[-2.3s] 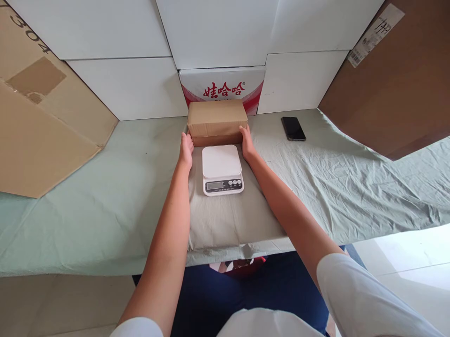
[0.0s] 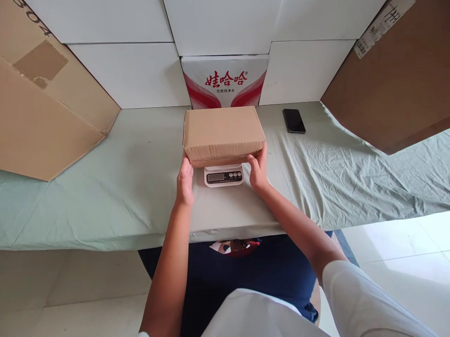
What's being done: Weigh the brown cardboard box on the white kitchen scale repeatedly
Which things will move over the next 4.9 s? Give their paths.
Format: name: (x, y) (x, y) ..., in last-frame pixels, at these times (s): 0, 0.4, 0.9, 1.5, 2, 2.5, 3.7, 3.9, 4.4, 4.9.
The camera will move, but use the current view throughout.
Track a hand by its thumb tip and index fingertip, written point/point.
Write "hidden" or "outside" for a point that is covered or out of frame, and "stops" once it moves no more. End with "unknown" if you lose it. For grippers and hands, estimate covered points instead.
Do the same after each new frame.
small brown cardboard box: (224, 135) (223, 136) (223, 136) (223, 136) (223, 136) (223, 134) (219, 112) stops
left hand: (181, 170)/(191, 147) (173, 168)/(179, 148) (174, 168)/(178, 147) (174, 166)/(180, 147) (175, 166)/(180, 147) (190, 161)/(195, 144) (151, 125)/(152, 121) (166, 123)/(171, 118) (181, 122)/(186, 118) (184, 121)/(191, 116)
right hand: (248, 156)/(255, 135) (314, 142)/(325, 126) (306, 142)/(310, 132) (298, 143)/(301, 133) (283, 142)/(283, 132) (260, 144)/(250, 130) unknown

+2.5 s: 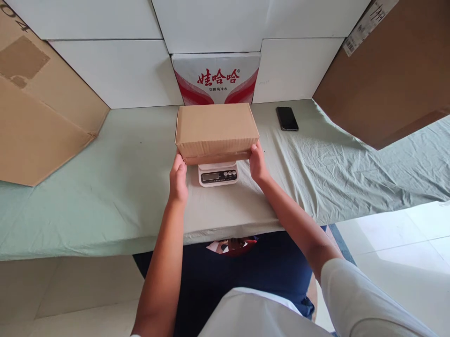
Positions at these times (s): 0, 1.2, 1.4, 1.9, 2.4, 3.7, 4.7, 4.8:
small brown cardboard box: (217, 133) (213, 111) (213, 111) (213, 111) (213, 111) (217, 135) stops
left hand: (183, 161)/(188, 144) (143, 125)/(144, 122) (158, 123)/(164, 118) (174, 122)/(179, 117) (177, 121)/(184, 116) (176, 164)/(185, 147) (163, 167)/(163, 145) (139, 170)/(136, 148)

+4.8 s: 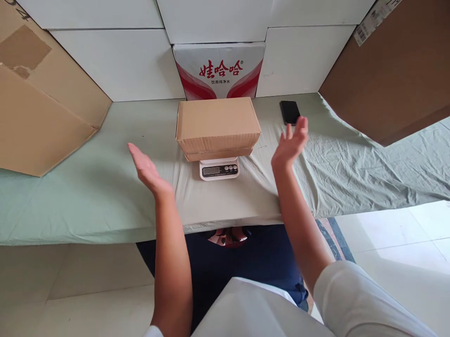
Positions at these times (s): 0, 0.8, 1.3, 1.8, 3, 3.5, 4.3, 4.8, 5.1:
small brown cardboard box: (218, 128) (218, 128) (218, 128) (218, 128) (211, 95) (214, 104) stops
left hand: (139, 161)/(137, 141) (146, 162)/(159, 138) (150, 159)/(161, 137) (154, 159)/(164, 137) (175, 106)/(182, 102) (162, 112)/(172, 110) (173, 115)/(182, 114) (169, 116)/(180, 113) (174, 112)/(187, 109)
right hand: (299, 131)/(300, 116) (281, 133)/(276, 124) (280, 133)/(273, 125) (277, 132)/(268, 125) (236, 103)/(242, 84) (247, 102)/(254, 91) (244, 105)/(240, 100) stops

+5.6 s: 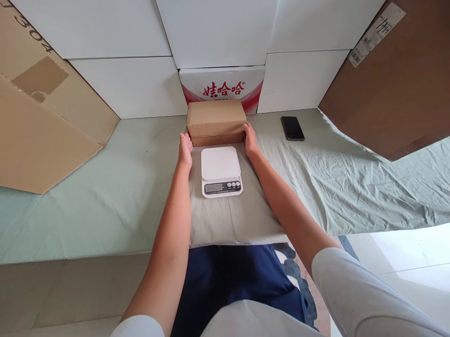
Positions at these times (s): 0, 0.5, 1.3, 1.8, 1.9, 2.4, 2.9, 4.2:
small brown cardboard box: (217, 122) (217, 122) (222, 144) stops
left hand: (178, 131)/(191, 126) (181, 131)/(193, 126) (179, 184)/(186, 154) (179, 182)/(187, 157) (178, 182)/(187, 157) (180, 182)/(184, 157) (179, 182)/(185, 158) (182, 179)/(189, 157)
right hand: (245, 123)/(238, 120) (243, 123)/(236, 119) (256, 157)/(255, 136) (253, 161)/(252, 141) stops

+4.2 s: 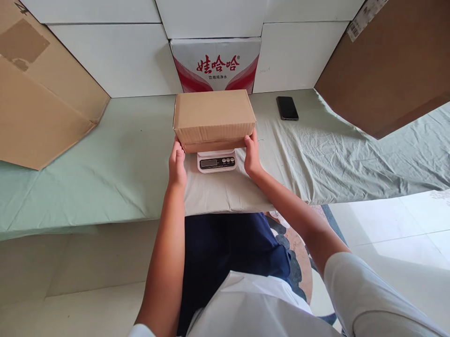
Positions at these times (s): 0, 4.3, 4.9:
right hand: (247, 135)/(244, 118) (256, 125)/(250, 121) (254, 126)/(250, 123)

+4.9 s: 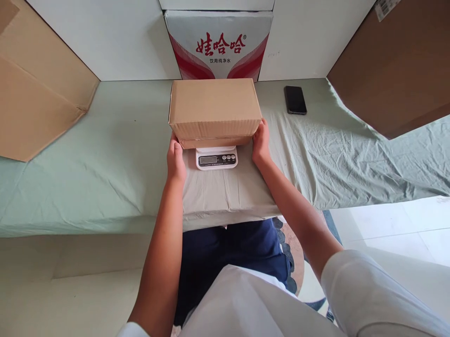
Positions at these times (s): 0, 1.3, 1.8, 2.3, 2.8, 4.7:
small brown cardboard box: (215, 112) (215, 112) (215, 111) (209, 74) (208, 83) (210, 72)
left hand: (175, 142)/(182, 127) (174, 144)/(178, 124) (177, 145)/(181, 125) (164, 96)/(179, 92) (174, 98)/(181, 93) (173, 100)/(182, 97)
right hand: (258, 121)/(254, 117) (258, 120)/(252, 119) (262, 123)/(252, 114) (244, 89)/(246, 69) (235, 85)/(235, 77) (238, 91)/(243, 68)

